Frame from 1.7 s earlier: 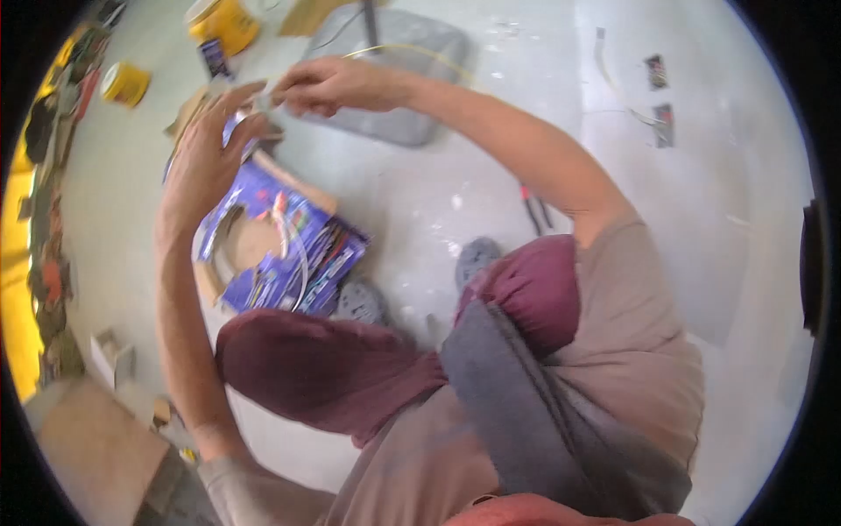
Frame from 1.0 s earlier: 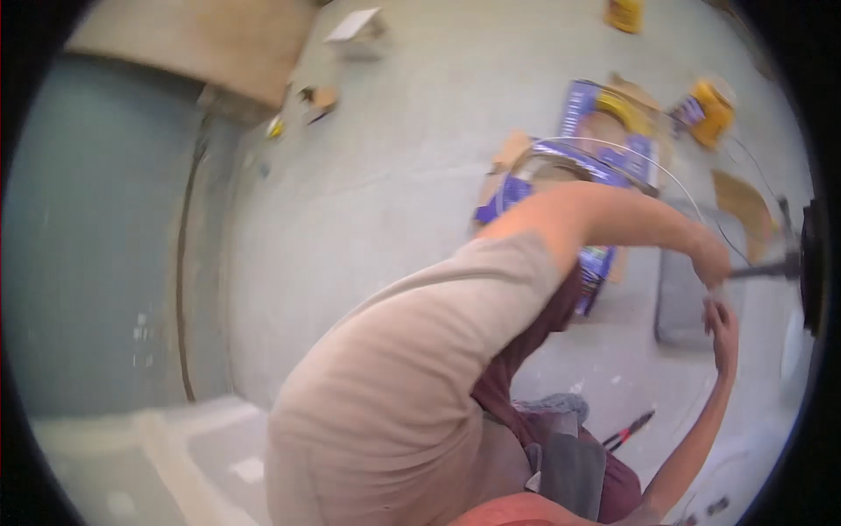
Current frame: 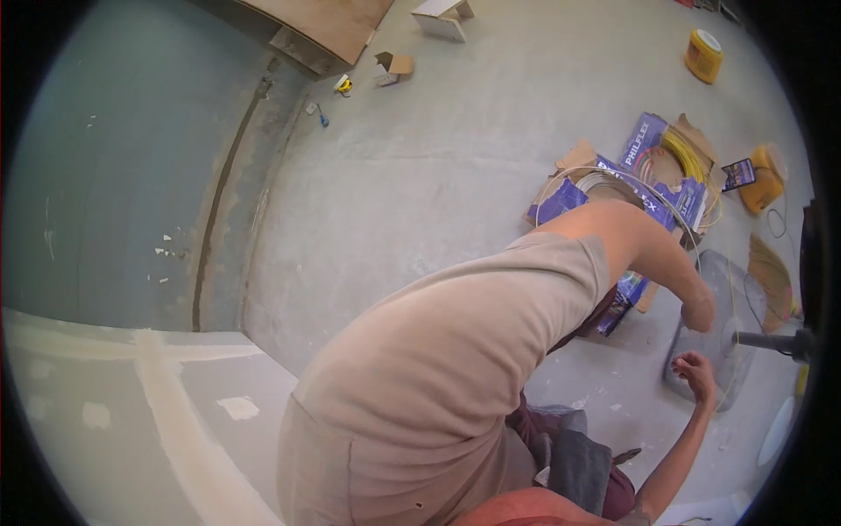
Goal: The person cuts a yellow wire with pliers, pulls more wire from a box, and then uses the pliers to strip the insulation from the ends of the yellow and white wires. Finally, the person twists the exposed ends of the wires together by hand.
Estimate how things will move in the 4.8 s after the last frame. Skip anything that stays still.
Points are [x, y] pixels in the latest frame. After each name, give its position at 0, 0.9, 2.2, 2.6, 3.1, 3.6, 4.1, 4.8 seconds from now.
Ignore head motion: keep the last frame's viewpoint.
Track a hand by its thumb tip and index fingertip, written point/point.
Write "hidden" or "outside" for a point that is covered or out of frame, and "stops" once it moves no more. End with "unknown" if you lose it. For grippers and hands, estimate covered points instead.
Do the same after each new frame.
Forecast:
white electrical wire: [664, 200] [672, 202] [670, 196] [668, 194] [681, 286] [685, 282] [686, 284] [700, 303]
left hand: [689, 322]/[692, 321] [699, 285]/[700, 281] [687, 275]/[685, 274] [694, 278]/[691, 276] [687, 267]/[687, 261] [686, 272]/[682, 267] [690, 272]/[685, 269] [704, 295]/[703, 284]
right hand: [679, 360]/[677, 360] [684, 349]/[682, 354] [691, 407]/[679, 385] [631, 427]/[615, 409] [563, 446]/[539, 439] [594, 480]/[572, 480] unknown

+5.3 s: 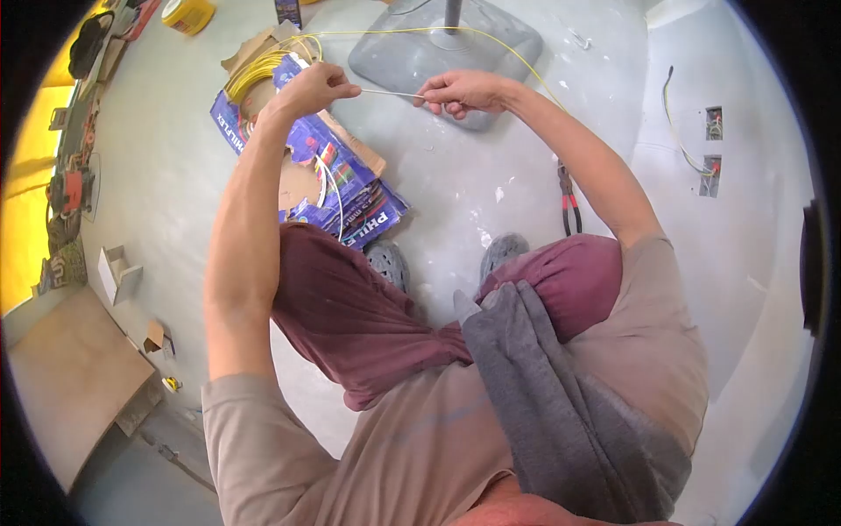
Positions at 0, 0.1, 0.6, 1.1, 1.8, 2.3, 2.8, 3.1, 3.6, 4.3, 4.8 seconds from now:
white electrical wire: [374, 91] [381, 93] [419, 99] [392, 92] [490, 69] [532, 88] [540, 91] [546, 94] [549, 95] [542, 98] [540, 102]
thin metal pull wire: [653, 145] hidden hidden hidden [646, 135] [641, 150] [642, 154] [642, 153] [641, 154] [644, 153] [637, 158]
left hand: [358, 91]/[339, 94] [360, 94]/[343, 96] [415, 98]/[410, 101] [410, 92]/[404, 95] [575, 129]/[571, 125] [592, 147]/[590, 144] [591, 155]/[591, 156] [590, 154]/[589, 155] [590, 153]/[589, 154] [592, 157]/[590, 156] [589, 160]/[587, 163]
right hand: [424, 100]/[418, 110] [423, 102]/[417, 110] [424, 103]/[425, 112] [600, 171]/[607, 178] [570, 165]/[574, 178] [578, 161]/[576, 160] [586, 168]/[592, 172] [582, 170]/[596, 169] [576, 170]/[594, 167] [591, 164]/[599, 163] [599, 165]/[588, 174]

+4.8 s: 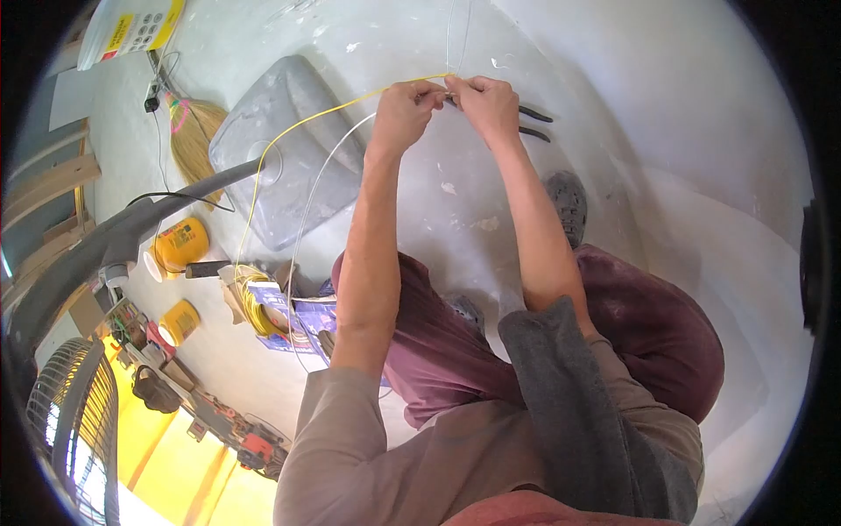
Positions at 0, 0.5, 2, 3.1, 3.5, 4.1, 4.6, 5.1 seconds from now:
white electrical wire: [342, 139] [339, 137] [356, 161] [351, 142] [352, 136] [364, 156] [380, 168] [379, 176]
thin metal pull wire: [448, 39] [451, 15] [455, 33] [450, 42] stops
left hand: [437, 94]/[443, 95] [454, 94]/[446, 98] [455, 101]/[450, 110] [441, 102]/[444, 102] [469, 102]/[441, 109] [465, 101]/[434, 95] [454, 103]/[439, 93] [447, 106]/[439, 97]
right hand: [450, 82]/[459, 95] [451, 77]/[456, 96] [461, 96]/[467, 104] [447, 114]/[441, 128] [444, 118]/[443, 127] [448, 115]/[440, 115] stops

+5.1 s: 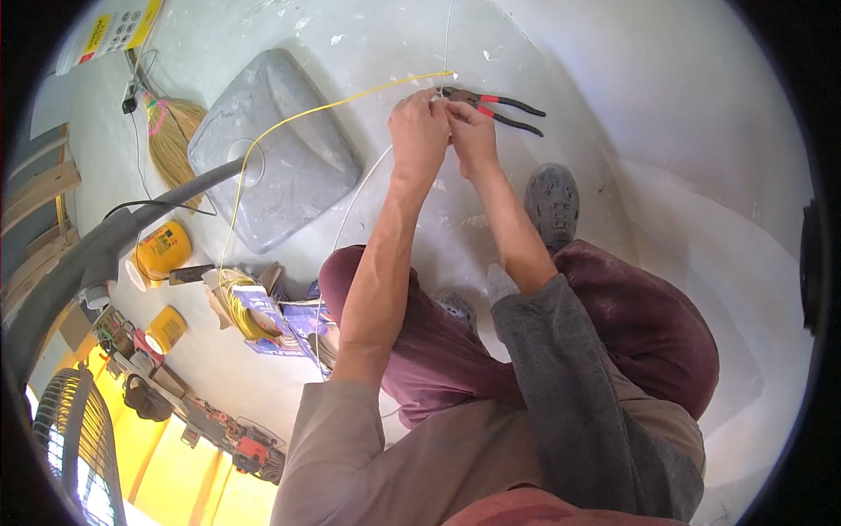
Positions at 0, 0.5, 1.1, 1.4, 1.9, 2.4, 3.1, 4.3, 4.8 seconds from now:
white electrical wire: [368, 175] [366, 173] [362, 181] [341, 187] [339, 185] [357, 205] [369, 218] [378, 225] [366, 218]
yellow electrical wire: [305, 113] [305, 113] [298, 117] [273, 134] [277, 161] [316, 208] [326, 238] [335, 225] [330, 219]
thin metal pull wire: [447, 37] [446, 37] [434, 41] [418, 51] [426, 11] [435, 6] [435, 19] [447, 16] [444, 20]
left hand: [440, 100]/[431, 91] [433, 101]/[429, 93] [423, 104]/[421, 100] [413, 117]/[408, 113] [409, 109]/[402, 105] [428, 112]/[418, 108] [436, 119]/[423, 119] [425, 125]/[425, 122] [422, 127]/[421, 123]
right hand: [440, 105]/[434, 106] [429, 115]/[429, 104] [437, 95]/[436, 71] [421, 77]/[405, 72] [419, 73]/[408, 75] [426, 76]/[413, 76] [431, 83]/[419, 83] [432, 107]/[420, 86] [433, 101]/[419, 87]

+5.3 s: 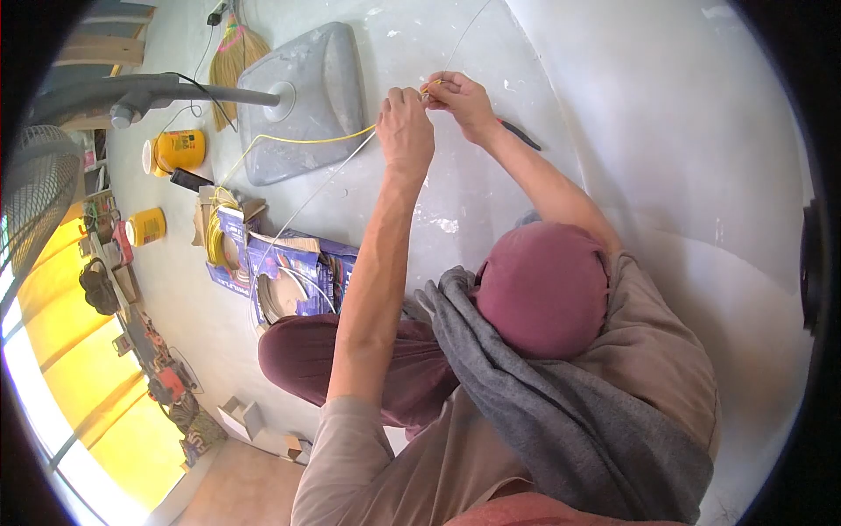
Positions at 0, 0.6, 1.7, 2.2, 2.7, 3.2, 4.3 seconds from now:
white electrical wire: [344, 162] [351, 164] [350, 164] [349, 158] [362, 202] [359, 193] [359, 177]
yellow electrical wire: [315, 141] [317, 147] [312, 136] [314, 119] [323, 110] [323, 90] [329, 117]
left hand: [420, 105]/[416, 101] [429, 102]/[420, 97] [427, 104]/[419, 96] [428, 102]/[418, 100] [435, 105]/[421, 112] [439, 105]/[428, 110] [431, 106]/[419, 102]

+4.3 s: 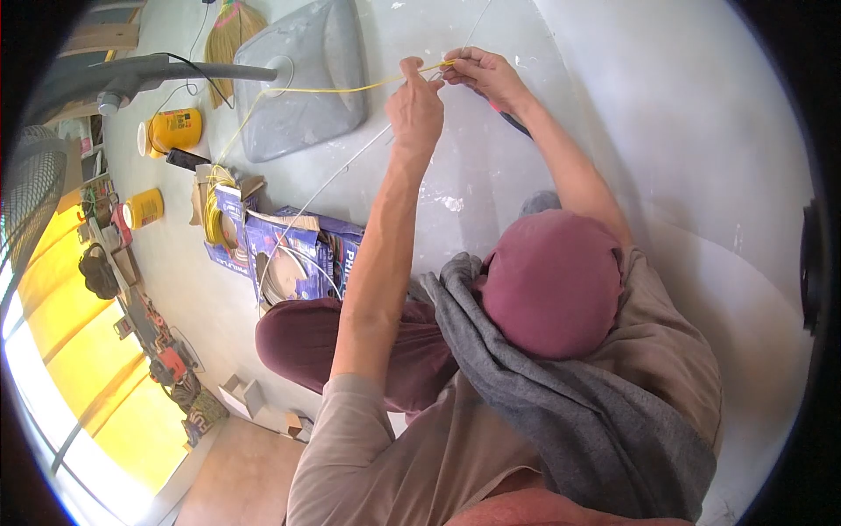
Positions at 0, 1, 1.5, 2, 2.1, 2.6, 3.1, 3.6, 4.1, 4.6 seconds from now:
white electrical wire: [360, 154] [361, 151] [354, 152] [355, 152] [355, 152] [357, 149] [360, 146] [362, 139] stops
red and black pliers: [502, 112] [478, 104] [460, 123] [442, 121] [441, 121] [442, 120] [451, 116] [461, 114] stops
yellow electrical wire: [328, 91] [335, 82] [321, 77] [320, 60] stops
thin metal pull wire: [476, 24] [445, 34] stops
left hand: [438, 80]/[425, 75] [436, 81]/[419, 64] [425, 79]/[407, 57] [428, 76]/[424, 76] [429, 76]/[425, 81] stops
right hand: [455, 61]/[444, 59] [504, 121]/[515, 102] [477, 132]/[473, 131] [465, 132]/[466, 122] [465, 131]/[467, 120] [469, 132]/[470, 112] [476, 129]/[476, 113] [486, 125]/[486, 106] [484, 134]/[485, 115] [487, 127]/[486, 112]

